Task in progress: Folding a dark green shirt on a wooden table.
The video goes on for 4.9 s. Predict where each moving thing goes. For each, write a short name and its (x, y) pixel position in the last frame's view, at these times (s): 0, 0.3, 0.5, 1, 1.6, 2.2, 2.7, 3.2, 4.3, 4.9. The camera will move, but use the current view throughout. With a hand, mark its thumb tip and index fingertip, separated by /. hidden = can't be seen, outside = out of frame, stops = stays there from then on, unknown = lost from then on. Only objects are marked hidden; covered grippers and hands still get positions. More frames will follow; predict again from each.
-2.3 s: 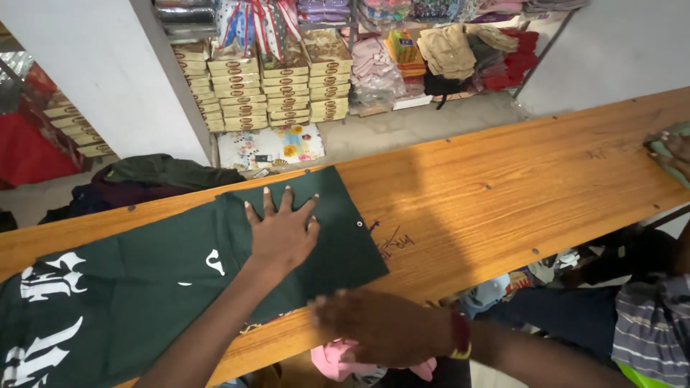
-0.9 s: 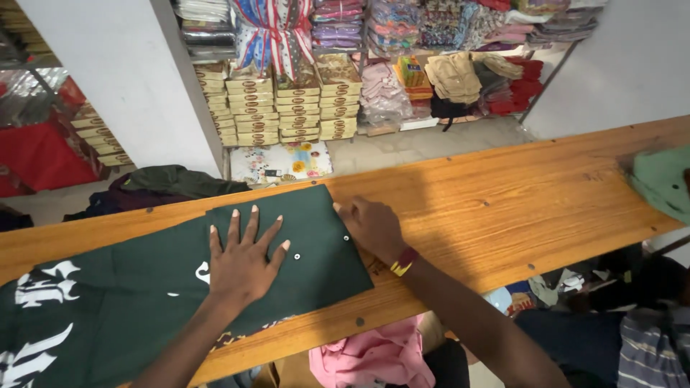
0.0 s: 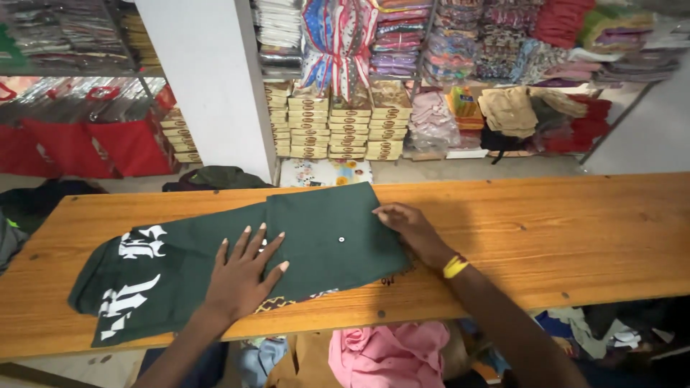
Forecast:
dark green shirt: (246, 259) (344, 249) (402, 244) (371, 237) (357, 245) (353, 246) (358, 249) (360, 295) (329, 233) (331, 232)
left hand: (287, 269)/(283, 234) (380, 261)/(371, 227) (404, 286)/(397, 246) (347, 287)/(343, 257) (307, 285)/(309, 251) (304, 265)/(300, 225) (319, 289)/(317, 243) (297, 319)/(306, 308) (269, 201)/(256, 198) (270, 198)/(259, 192)
right hand: (384, 218)/(378, 215) (479, 220)/(471, 206) (527, 189)/(517, 179) (333, 228)/(336, 226) (305, 268)/(302, 249) (306, 333)/(297, 295) (357, 324)/(368, 265) (403, 327)/(391, 303) (343, 278)/(349, 241) (315, 265)/(312, 239)

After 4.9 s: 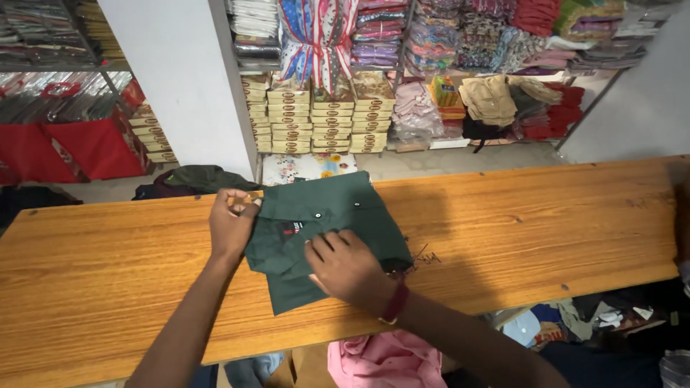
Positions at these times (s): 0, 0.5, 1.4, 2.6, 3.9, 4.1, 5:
dark green shirt: (327, 237) (324, 239) (338, 252) (345, 263) (349, 242) stops
left hand: (257, 203)/(246, 198) (257, 199)/(245, 196) (289, 265)/(271, 258) (336, 225)/(332, 190) (329, 207)/(316, 179) (330, 207)/(316, 178) (330, 215)/(314, 187)
right hand: (314, 274)/(310, 247) (318, 280)/(318, 271) (391, 299)/(381, 280) (343, 226)/(355, 189) (349, 199)/(366, 168) stops

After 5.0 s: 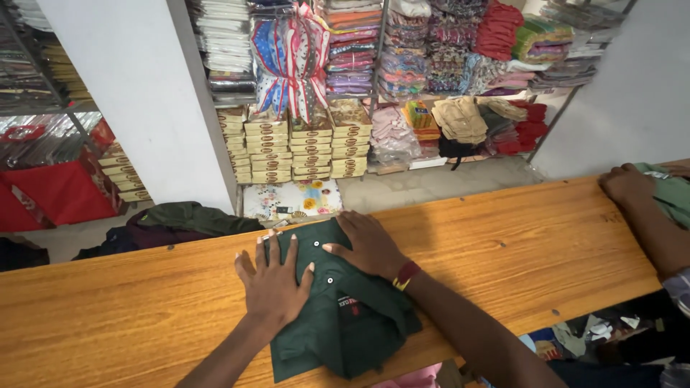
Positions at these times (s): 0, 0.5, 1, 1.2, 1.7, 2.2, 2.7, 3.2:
left hand: (309, 268)/(291, 238) (309, 270)/(291, 240) (310, 272)/(292, 239) (309, 271)/(291, 240) (309, 271)/(291, 241) (309, 271)/(292, 241) (308, 270)/(289, 240) (297, 317)/(282, 277)
right hand: (328, 249)/(340, 215) (328, 249)/(338, 217) (330, 270)/(324, 231) (329, 271)/(323, 233) (328, 270)/(324, 233) (329, 270)/(323, 232) (326, 269)/(323, 234) (363, 303)/(363, 277)

